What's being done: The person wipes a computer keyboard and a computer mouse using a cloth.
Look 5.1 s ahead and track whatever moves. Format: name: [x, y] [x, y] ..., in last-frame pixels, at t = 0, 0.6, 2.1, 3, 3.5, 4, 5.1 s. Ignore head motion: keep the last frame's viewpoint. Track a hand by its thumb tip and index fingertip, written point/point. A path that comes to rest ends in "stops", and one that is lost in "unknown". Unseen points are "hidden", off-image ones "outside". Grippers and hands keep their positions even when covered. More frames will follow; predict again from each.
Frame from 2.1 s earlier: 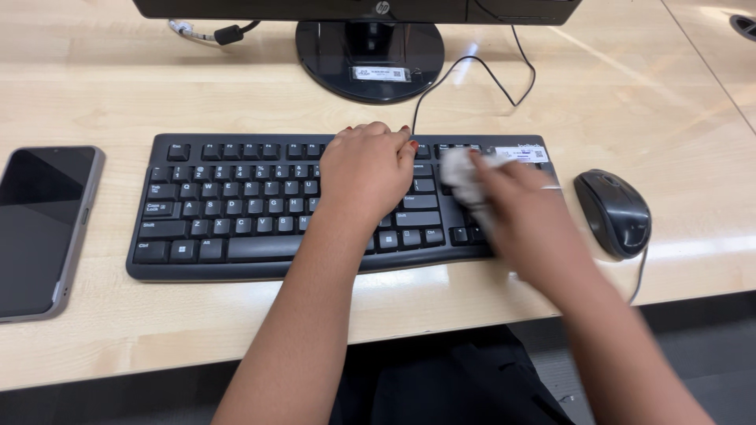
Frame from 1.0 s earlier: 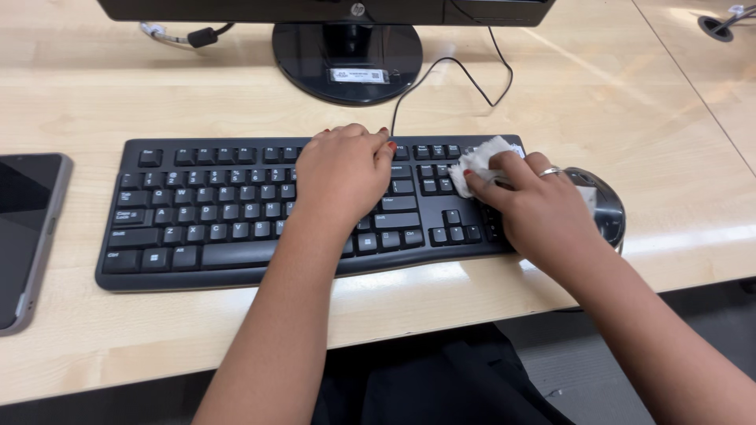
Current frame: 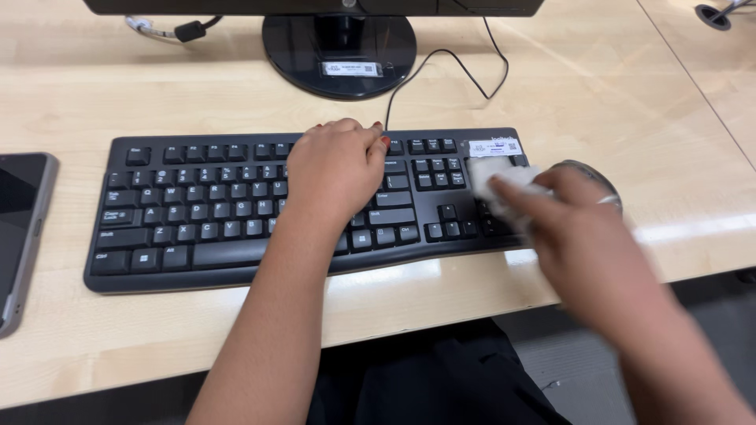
white cleaning cloth: [506, 189] [472, 210] [470, 236] [476, 237] [490, 231] [480, 238] [492, 226]
right hand: [530, 221]/[494, 184] [474, 263]/[448, 210] [474, 292]/[442, 238] [482, 291]/[446, 238] [489, 279]/[465, 228] [479, 287]/[455, 236] [492, 274]/[470, 226]

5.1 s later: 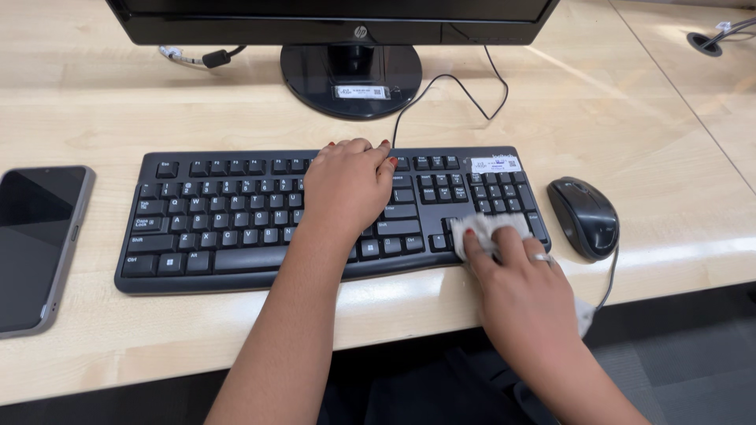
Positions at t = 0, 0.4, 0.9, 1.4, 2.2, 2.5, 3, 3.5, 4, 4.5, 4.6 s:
white cleaning cloth: [491, 234] [495, 225] [444, 174] [446, 195] [414, 247] [401, 246] [392, 243] [330, 245] [212, 251] [281, 246] [232, 245]
left hand: [389, 159]/[387, 151] [389, 160]/[386, 150] [387, 141]/[375, 174] [392, 141]/[378, 170] [389, 145]/[382, 167] [391, 144]/[373, 174] [385, 155]/[380, 150] [135, 154]/[147, 139] [22, 138]/[145, 124] outside/[131, 120] outside/[130, 121]
right hand: [493, 280]/[471, 234] [503, 268]/[482, 221] [383, 201]/[407, 149] [378, 220]/[405, 159] [412, 294]/[382, 247] [391, 319]/[359, 287] [387, 295]/[344, 279] [317, 300]/[282, 276] [204, 309]/[148, 294] [275, 312]/[221, 291] [217, 318]/[162, 294]

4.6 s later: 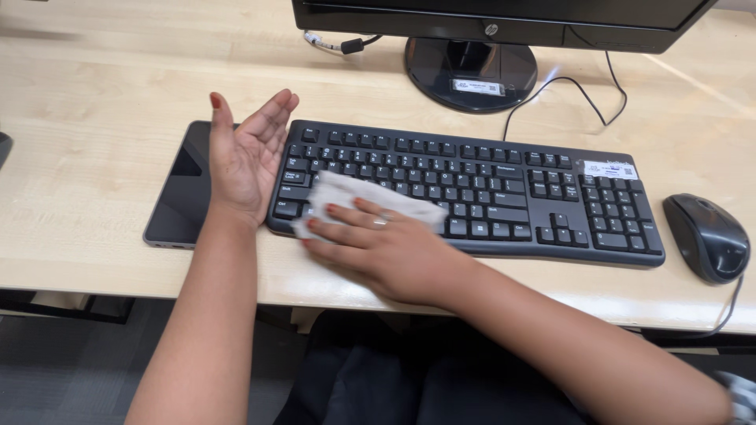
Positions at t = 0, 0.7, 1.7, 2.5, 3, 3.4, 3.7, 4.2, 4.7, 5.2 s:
white cleaning cloth: [364, 208] [329, 200] [318, 148] [339, 128] [342, 127] [356, 136] [503, 151] [443, 169] [363, 174] [327, 195]
left hand: [206, 99]/[289, 95] [201, 95]/[287, 95] [188, 95]/[273, 86] [195, 96]/[267, 83] [187, 96]/[251, 84] [190, 93]/[251, 81] [204, 92]/[259, 83] [272, 103]/[294, 98] [262, 105]/[295, 99] [238, 102]/[287, 94]
right hand: [344, 268]/[306, 238] [302, 247]/[275, 228] [310, 177]/[269, 174] [314, 144]/[292, 133] [309, 129]/[293, 125] [338, 128]/[316, 120] [474, 144]/[461, 129] [415, 196]/[409, 156] [324, 199]/[322, 158] [290, 257]/[261, 222]

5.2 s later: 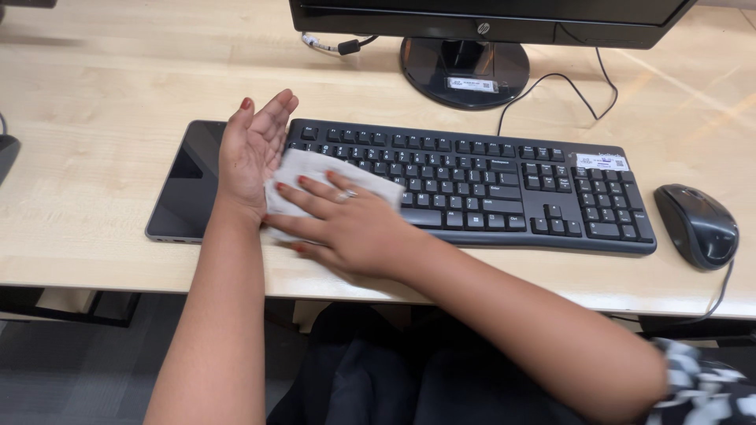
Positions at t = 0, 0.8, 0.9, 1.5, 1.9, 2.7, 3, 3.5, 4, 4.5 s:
white cleaning cloth: [331, 191] [398, 187] [386, 183] [405, 146] [489, 211] [519, 202] [512, 163] [527, 213] [589, 167] [545, 213]
left hand: [244, 102]/[290, 95] [251, 110]/[289, 105] [250, 109]/[289, 103] [288, 119]/[303, 108] [426, 175]/[408, 143] [457, 200]/[437, 165] [457, 200]/[438, 166] [451, 197]/[436, 165] [455, 200]/[437, 168] [475, 216]/[447, 170]
right hand: [295, 251]/[267, 217] [360, 230]/[368, 176] [350, 214]/[356, 164] [372, 150]/[376, 118] [477, 243]/[485, 210] [488, 211]/[510, 170] [485, 163]/[505, 127] [483, 244]/[501, 193] [588, 161]/[595, 135] [507, 236]/[526, 187]

